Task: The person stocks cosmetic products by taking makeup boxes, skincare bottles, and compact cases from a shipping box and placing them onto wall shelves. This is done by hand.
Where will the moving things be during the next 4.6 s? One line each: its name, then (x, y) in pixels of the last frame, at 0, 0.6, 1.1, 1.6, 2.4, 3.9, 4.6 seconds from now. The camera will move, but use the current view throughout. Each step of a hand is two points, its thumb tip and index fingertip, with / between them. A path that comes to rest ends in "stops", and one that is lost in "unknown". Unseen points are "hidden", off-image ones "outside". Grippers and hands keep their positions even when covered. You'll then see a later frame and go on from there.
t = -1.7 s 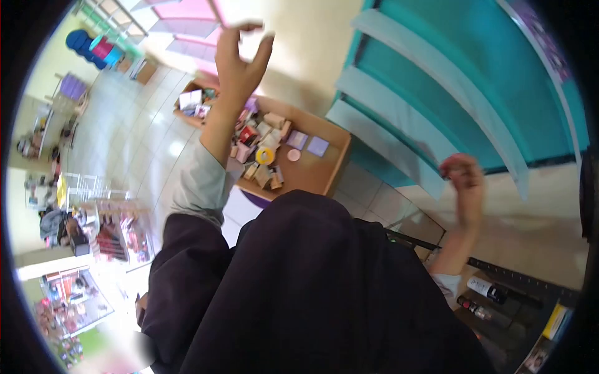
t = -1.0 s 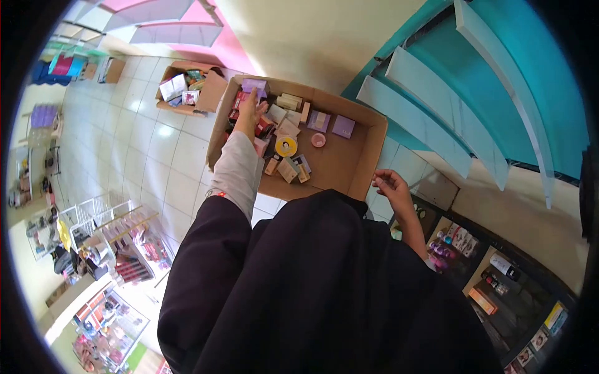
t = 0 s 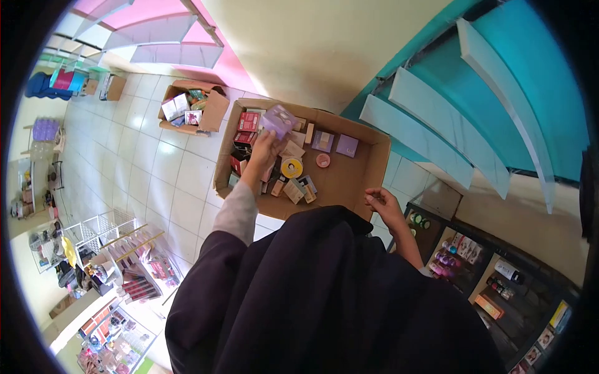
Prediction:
purple cartoon cosmetic box: (278, 122) (401, 188) hidden hidden hidden hidden hidden
left hand: (273, 131)/(279, 125) (383, 188)/(391, 180) (433, 189)/(439, 191) (416, 218)/(425, 213) (538, 244)/(544, 218) unknown
right hand: (369, 196)/(368, 191) (434, 209)/(439, 163) unknown

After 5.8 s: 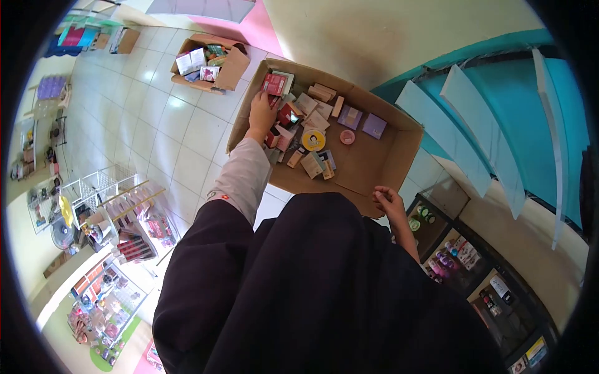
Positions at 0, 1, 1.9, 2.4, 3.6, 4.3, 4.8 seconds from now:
red and black OMG makeup box: (274, 84) (303, 90) (471, 188) hidden hidden hidden hidden
left hand: (278, 103)/(268, 92) (296, 92)/(296, 91) (460, 199)/(464, 163) unknown
right hand: (378, 192)/(376, 189) (368, 191)/(368, 188) (467, 201)/(473, 178) (480, 245)/(486, 232) (475, 253)/(481, 241) (439, 222)/(441, 208) (393, 203)/(395, 191)

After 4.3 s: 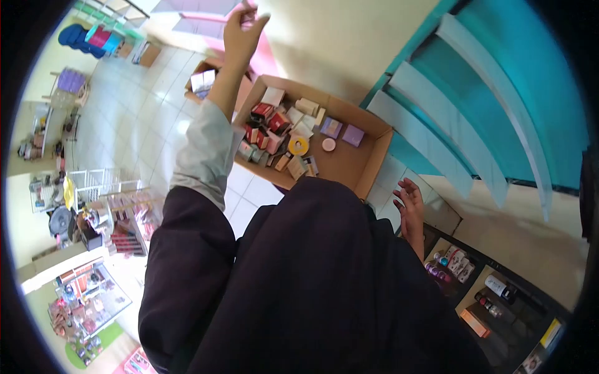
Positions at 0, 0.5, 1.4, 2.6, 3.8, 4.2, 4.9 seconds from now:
red and black OMG makeup box: (262, 110) (262, 110) (327, 145) hidden hidden hidden hidden
left hand: (270, 19)/(256, 12) (261, 111)/(261, 115) (309, 136)/(314, 133) unknown
right hand: (403, 189)/(404, 179) (358, 177)/(361, 170) (340, 156)/(350, 135) (461, 230)/(470, 217) (408, 175)/(401, 184) (359, 163)/(358, 161) (349, 166)/(350, 163)

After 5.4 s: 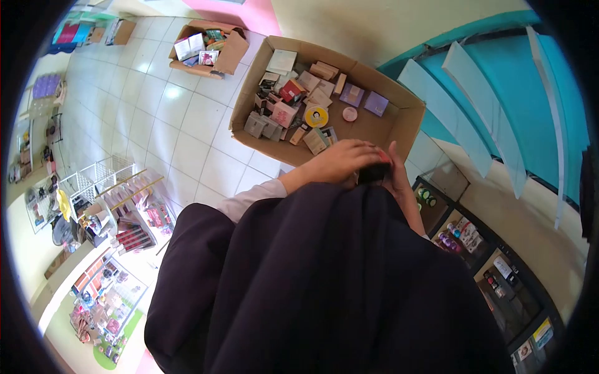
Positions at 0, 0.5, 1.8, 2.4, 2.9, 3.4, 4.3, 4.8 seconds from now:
red and black OMG makeup box: (374, 171) (412, 160) hidden hidden hidden hidden hidden hidden
red and black OMG makeup box: (366, 176) (390, 166) (476, 202) (482, 203) (502, 217) (505, 218) hidden hidden
left hand: (356, 172)/(377, 156) (393, 184)/(394, 149) (472, 197)/(471, 177) (479, 202)/(476, 183) (500, 215)/(500, 194) (503, 217)/(503, 195) (546, 279)/(567, 263) (539, 256)/(557, 236)
right hand: (387, 146)/(368, 148) (420, 166)/(423, 150) unknown

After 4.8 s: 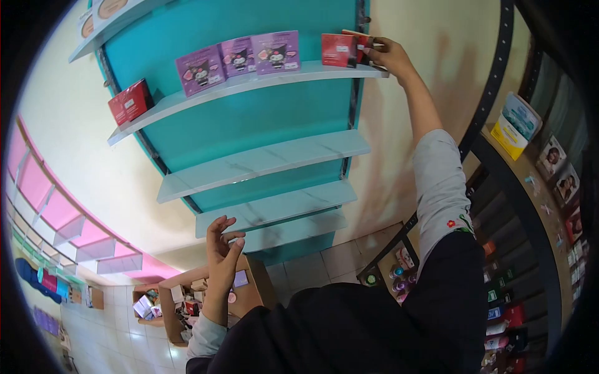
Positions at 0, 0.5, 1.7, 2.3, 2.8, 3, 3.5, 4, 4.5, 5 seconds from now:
red and black OMG makeup box: (339, 50) (339, 50) (346, 52) (358, 54) stops
red and black OMG makeup box: (358, 45) (343, 42) (333, 41) (333, 41) (333, 41) (336, 42) (335, 45) stops
left hand: (243, 241)/(225, 216) (230, 246)/(213, 224) (231, 251)/(218, 230) (229, 253)/(217, 233) (232, 253)/(219, 233) (232, 253)/(218, 233) (230, 251)/(218, 233) (231, 252)/(218, 234) (230, 254)/(217, 236) (219, 255)/(207, 236)
right hand: (365, 49)/(371, 41) (361, 54)/(363, 42) (355, 61)/(364, 57) (366, 62)/(373, 58) (379, 44)/(381, 39) (370, 51)/(367, 36) (366, 57)/(358, 40) (365, 51)/(372, 42) (366, 57)/(367, 48) (364, 57)/(367, 47)

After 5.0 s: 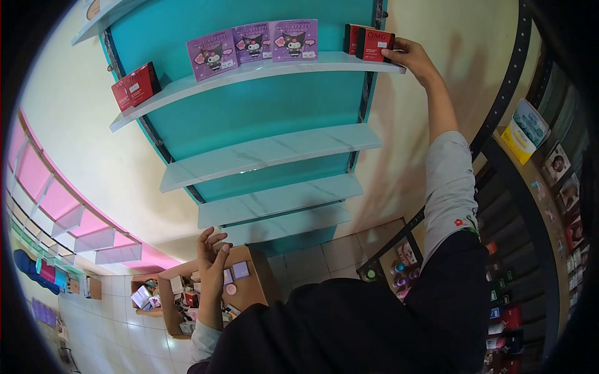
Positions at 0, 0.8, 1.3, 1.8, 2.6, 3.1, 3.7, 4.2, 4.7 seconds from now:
red and black OMG makeup box: (141, 84) (141, 84) (140, 84) (129, 94) stops
left hand: (226, 247)/(213, 228) (128, 178)/(107, 162) (125, 101)/(121, 97) (128, 102)/(124, 93) (128, 101)/(127, 94) (123, 106)/(123, 98) (126, 103)/(126, 98) (119, 112)/(119, 107) (98, 136)/(99, 130)
right hand: (382, 52)/(384, 42) (344, 11)/outside (141, 91)/(163, 55) (130, 98)/(145, 80) (126, 102)/(142, 81) (127, 101)/(145, 77) (129, 98)/(145, 77) (129, 105)/(143, 76) (133, 104)/(147, 74)

